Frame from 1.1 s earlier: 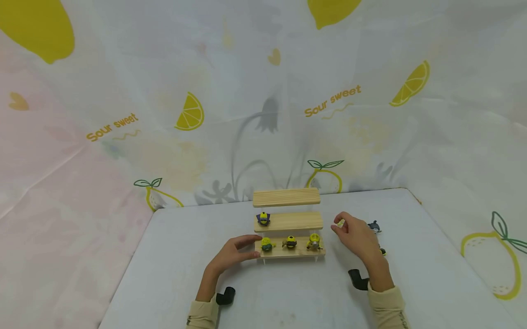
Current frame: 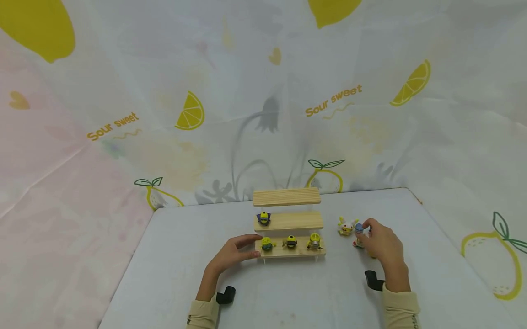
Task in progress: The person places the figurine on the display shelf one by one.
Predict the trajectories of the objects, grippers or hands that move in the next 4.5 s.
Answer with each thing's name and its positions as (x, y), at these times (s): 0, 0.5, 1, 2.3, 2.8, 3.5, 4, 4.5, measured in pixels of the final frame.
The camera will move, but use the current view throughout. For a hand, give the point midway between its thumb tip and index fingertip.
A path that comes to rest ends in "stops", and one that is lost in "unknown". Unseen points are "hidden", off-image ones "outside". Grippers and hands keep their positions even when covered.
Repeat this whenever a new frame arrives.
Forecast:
white and red figurine: (360, 242) (360, 241) (360, 241) (358, 230) (343, 224) (315, 216) (297, 215) (289, 218)
right hand: (357, 233) (359, 238) (360, 237) (356, 225) (342, 220) (313, 213) (292, 211) (283, 212)

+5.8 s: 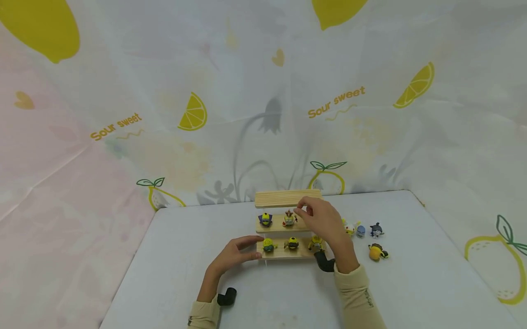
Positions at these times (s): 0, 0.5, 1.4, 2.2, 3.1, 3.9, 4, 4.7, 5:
right hand: (291, 212) (307, 219) (334, 230) (351, 245) (369, 259) (370, 255) (370, 254) (374, 250) (369, 250)

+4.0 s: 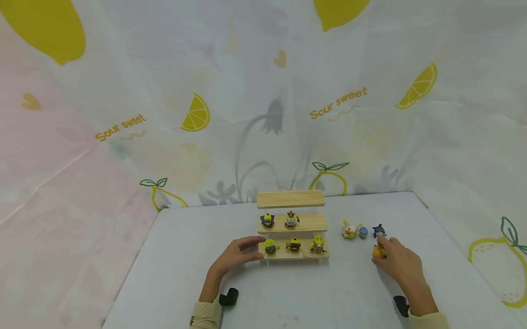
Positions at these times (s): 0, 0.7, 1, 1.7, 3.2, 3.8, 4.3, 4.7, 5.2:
orange and black figurine: (379, 252) (382, 249) (378, 249) (367, 247) (331, 219) (320, 220) stops
right hand: (373, 255) (377, 252) (371, 252) (363, 245) (328, 219) (315, 218) (311, 219) stops

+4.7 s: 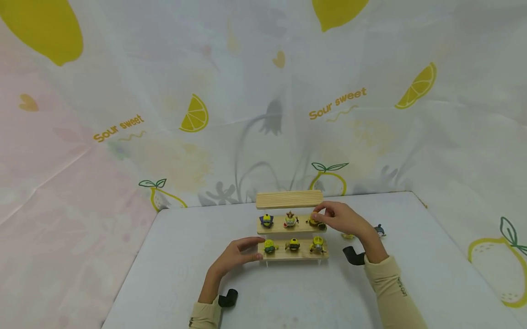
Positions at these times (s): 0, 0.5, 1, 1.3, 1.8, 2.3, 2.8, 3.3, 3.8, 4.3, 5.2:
yellow and white long-eared figurine: (348, 236) (348, 236) (348, 236) (348, 236) (348, 236) (348, 236) (348, 236) (347, 232) (348, 227) (349, 217) (335, 200)
right hand: (309, 217) (309, 218) (315, 215) (325, 217) (336, 221) (342, 224) (343, 226) (342, 227) (342, 224) (344, 214) (331, 198)

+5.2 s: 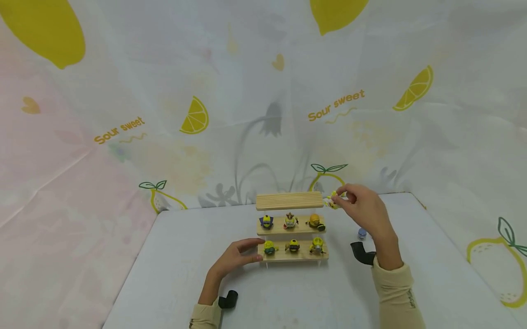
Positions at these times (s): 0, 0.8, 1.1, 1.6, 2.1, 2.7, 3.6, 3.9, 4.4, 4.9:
yellow and white long-eared figurine: (334, 200) (303, 195) (292, 195) (278, 195) (270, 195) (266, 198) stops
right hand: (330, 199) (299, 192) (287, 192) (273, 193) (263, 192) (256, 193) (255, 192) (258, 188) (281, 186) (304, 194)

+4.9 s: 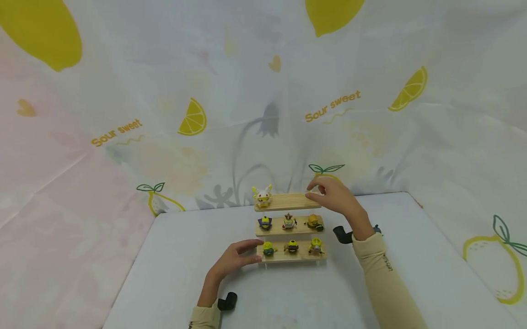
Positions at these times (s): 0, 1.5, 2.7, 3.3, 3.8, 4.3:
small blue round figurine: (359, 233) (359, 233) (360, 232) (361, 232) (361, 225) (359, 215)
right hand: (302, 194) (348, 225) (357, 235) (358, 236) (358, 229) (356, 220)

